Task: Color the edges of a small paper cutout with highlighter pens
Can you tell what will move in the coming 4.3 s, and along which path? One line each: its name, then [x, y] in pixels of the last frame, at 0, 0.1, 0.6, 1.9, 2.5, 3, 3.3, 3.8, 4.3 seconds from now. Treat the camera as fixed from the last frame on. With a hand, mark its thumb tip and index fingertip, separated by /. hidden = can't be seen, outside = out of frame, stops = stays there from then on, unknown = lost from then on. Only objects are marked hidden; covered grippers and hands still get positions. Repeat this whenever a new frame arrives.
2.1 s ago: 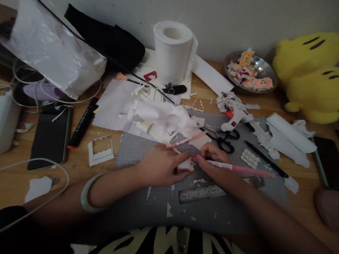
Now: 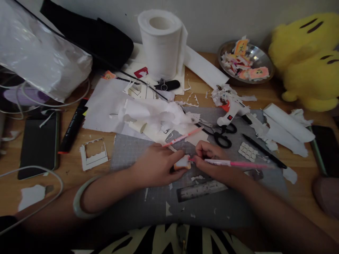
pink highlighter pen: [231, 163] [230, 161] [229, 160] [229, 158] [224, 165] [229, 157] stops

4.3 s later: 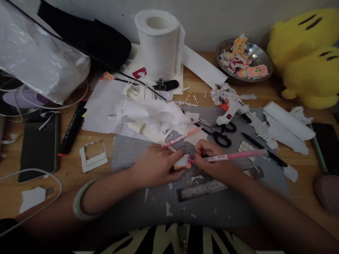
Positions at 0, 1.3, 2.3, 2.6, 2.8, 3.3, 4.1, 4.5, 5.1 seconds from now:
pink highlighter pen: [228, 157] [231, 157] [231, 156] [237, 157] [237, 157] [235, 158] [230, 161] [226, 164] [217, 172]
orange highlighter pen: [182, 138] [182, 138] [182, 137] [182, 137] [179, 134] [176, 134] stops
left hand: [184, 168]/[177, 161] [183, 169]/[180, 158] [183, 169]/[180, 158] [178, 166]/[188, 152] [182, 166]/[176, 154] [181, 167]/[179, 151] [183, 167]/[180, 153] stops
right hand: [193, 158]/[201, 159] [194, 155]/[202, 156] [195, 154]/[202, 156] [198, 148]/[206, 153] [198, 148]/[206, 153] [196, 152]/[204, 156] [194, 161]/[200, 162] [191, 165]/[198, 165] [185, 171]/[191, 169]

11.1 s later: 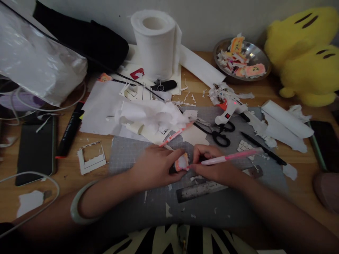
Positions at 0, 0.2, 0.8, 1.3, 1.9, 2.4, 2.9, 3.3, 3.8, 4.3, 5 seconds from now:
right hand: [193, 166]/[198, 166] [192, 168]/[198, 167] [192, 165]/[198, 165] [193, 161]/[199, 161] [191, 164]/[196, 163] [192, 156]/[196, 155] [192, 154]/[196, 154] [192, 153]/[196, 153] [191, 154]/[192, 153] [192, 155]/[191, 152] [191, 158]/[190, 158]

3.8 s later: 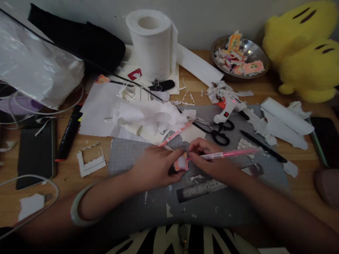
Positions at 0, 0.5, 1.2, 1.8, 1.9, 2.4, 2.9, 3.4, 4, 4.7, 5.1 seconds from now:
right hand: [191, 154]/[191, 153] [191, 155]/[190, 152] [190, 157]/[189, 157] [191, 157]/[189, 156] [190, 158]/[189, 158] [190, 160]/[189, 159] [189, 164]/[187, 163] [192, 154]/[192, 154] [192, 156]/[190, 155] stops

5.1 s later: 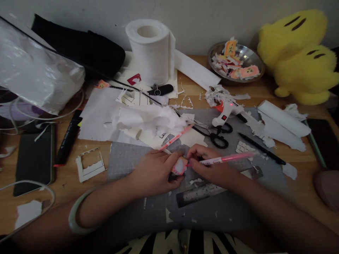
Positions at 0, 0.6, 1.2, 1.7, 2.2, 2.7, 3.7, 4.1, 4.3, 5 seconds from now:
orange highlighter pen: [176, 138] [180, 141] [177, 147] stops

